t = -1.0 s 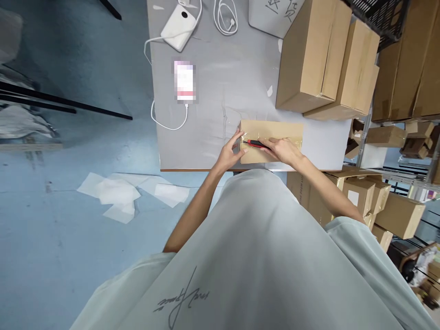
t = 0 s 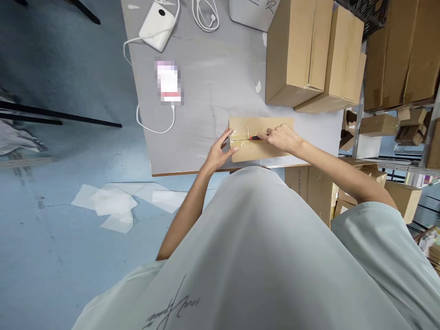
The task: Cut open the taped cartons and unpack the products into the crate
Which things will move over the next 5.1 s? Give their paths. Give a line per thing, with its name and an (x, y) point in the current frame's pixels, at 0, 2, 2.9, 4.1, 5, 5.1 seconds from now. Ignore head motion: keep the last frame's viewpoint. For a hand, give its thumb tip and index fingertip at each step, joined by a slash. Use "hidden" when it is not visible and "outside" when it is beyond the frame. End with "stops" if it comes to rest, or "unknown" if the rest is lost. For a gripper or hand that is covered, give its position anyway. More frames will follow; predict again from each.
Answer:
small taped cardboard carton: (261, 139) (283, 137) (289, 135) (289, 134) (296, 132) (296, 132)
red and black utility knife: (259, 138) (305, 129) (278, 149) (290, 166) (289, 155) (290, 153)
left hand: (238, 149)/(232, 130) (261, 132)/(259, 125) (269, 130)/(266, 120) (273, 128)/(267, 120) (304, 152)/(294, 150) (303, 151)/(293, 149)
right hand: (267, 137)/(259, 135) (306, 132)/(302, 129) (281, 155)/(278, 142) (296, 172)/(288, 148) (294, 163)/(286, 144) (296, 163)/(286, 144)

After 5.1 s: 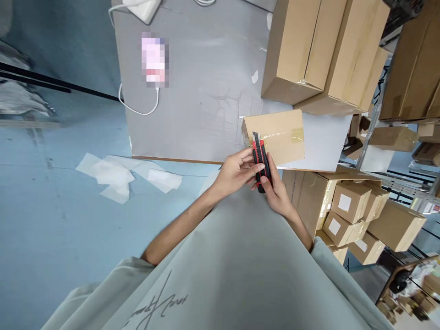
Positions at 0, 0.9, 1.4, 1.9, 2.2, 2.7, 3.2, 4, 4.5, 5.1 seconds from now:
small taped cardboard carton: (275, 138) (275, 138) (275, 138) (275, 137) (275, 136) (274, 137) (275, 138) (248, 139) (241, 143) (239, 142)
red and black utility knife: (261, 162) (270, 158) (268, 162) (258, 150) (257, 154) (251, 147) (252, 161) (270, 150) (279, 145) (277, 153)
left hand: (269, 164)/(266, 157) (281, 163)/(277, 157) (278, 168)/(275, 169) (247, 122)/(246, 112) (247, 126)/(247, 114) (247, 126)/(248, 114) (248, 127)/(249, 117) (223, 118)/(224, 105) (277, 124)/(277, 116) (272, 123)/(273, 118)
right hand: (261, 176)/(261, 150) (273, 172)/(274, 151) (269, 172)/(269, 153) (261, 162)/(261, 144) (258, 166)/(258, 147) (248, 169)/(253, 146) (256, 183)/(255, 161) unknown

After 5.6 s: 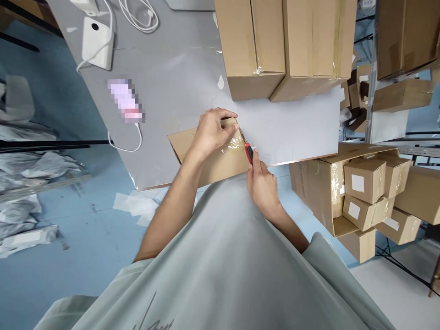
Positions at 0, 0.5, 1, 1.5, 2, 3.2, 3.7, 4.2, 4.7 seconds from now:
small taped cardboard carton: (210, 156) (209, 157) (209, 154) (206, 154) (233, 146) (224, 145) (231, 144) (233, 145) (224, 149)
red and black utility knife: (248, 152) (252, 163) (267, 140) (257, 135) (272, 137) (214, 150) (239, 144) (303, 132) (271, 133)
left hand: (235, 125)/(238, 118) (237, 122)/(238, 118) (200, 158)/(171, 138) (158, 163)/(156, 154) (197, 144)/(199, 135) (205, 164)/(206, 143) (203, 162)/(206, 142) (207, 160)/(202, 144) (190, 162)/(181, 148)
right hand: (251, 167)/(251, 146) (260, 188)/(256, 168) (259, 141)/(262, 148) (250, 138)/(253, 140) (264, 141)/(270, 137) (216, 153)/(220, 145) (246, 143)/(246, 142) (300, 136)/(302, 134) (267, 134)/(266, 142)

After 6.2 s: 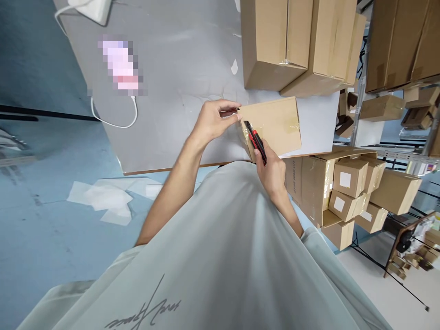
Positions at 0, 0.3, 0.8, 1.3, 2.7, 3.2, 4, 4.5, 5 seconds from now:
small taped cardboard carton: (271, 127) (270, 127) (271, 127) (271, 128) (270, 123) (272, 127) (248, 128) (232, 130) (234, 128)
red and black utility knife: (256, 142) (253, 143) (252, 147) (268, 166) (309, 122) (307, 136) (298, 130) (299, 136) (299, 136)
left hand: (244, 117)/(242, 108) (244, 117)/(243, 109) (243, 116)/(243, 107) (244, 115)/(240, 103) (293, 135)/(295, 122) (292, 132)/(294, 125) (236, 133)/(207, 117) unknown
right hand: (258, 149)/(259, 138) (254, 153)/(258, 139) (256, 161)/(257, 141) (271, 176)/(273, 162) (300, 134)/(300, 121) (302, 148)/(301, 140) (296, 136)/(296, 136) (277, 117)/(262, 121) (267, 123)/(271, 118)

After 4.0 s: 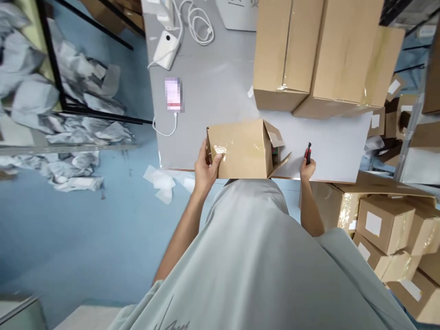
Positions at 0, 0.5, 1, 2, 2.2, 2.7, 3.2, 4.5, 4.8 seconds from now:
small taped cardboard carton: (242, 149) (226, 149) (222, 148) (231, 141) (227, 144) (222, 144) (221, 148) (173, 161) (173, 161)
red and black utility knife: (308, 154) (303, 162) stops
green and pink product box: hidden (225, 150) (225, 150) (225, 150) (225, 150) (225, 150) (225, 150) (214, 157) (202, 150)
right hand: (307, 160)/(308, 159) (273, 141)/(263, 142) (258, 147)/(270, 141) (267, 104)/(275, 108) (264, 114)/(280, 101) (249, 150)/(256, 135) (280, 160)/(283, 142) (229, 189)/(246, 165) (201, 188)/(223, 161)

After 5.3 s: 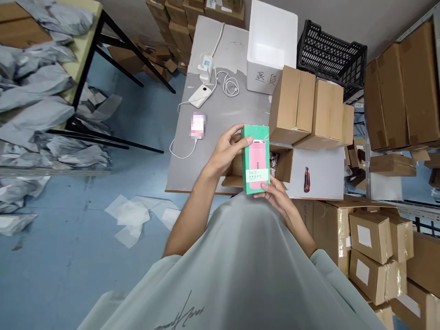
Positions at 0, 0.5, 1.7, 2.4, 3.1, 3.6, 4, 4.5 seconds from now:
green and pink product box: (256, 159) (254, 150) (265, 142) (271, 149) (272, 151) (271, 156) (266, 163) (267, 158)
left hand: (254, 138)/(251, 127) (257, 136)/(244, 117) (264, 169)/(259, 155) (264, 174)/(259, 161) (255, 168)/(253, 164) (250, 173)/(251, 153) (245, 168)/(247, 150) (253, 177)/(250, 155)
right hand: (260, 184)/(254, 172) (257, 175)/(267, 153) (266, 165)/(268, 151) (275, 152)/(278, 136) (275, 155)/(289, 137) (268, 171)/(280, 147) (265, 180)/(280, 162) (288, 144)/(278, 146)

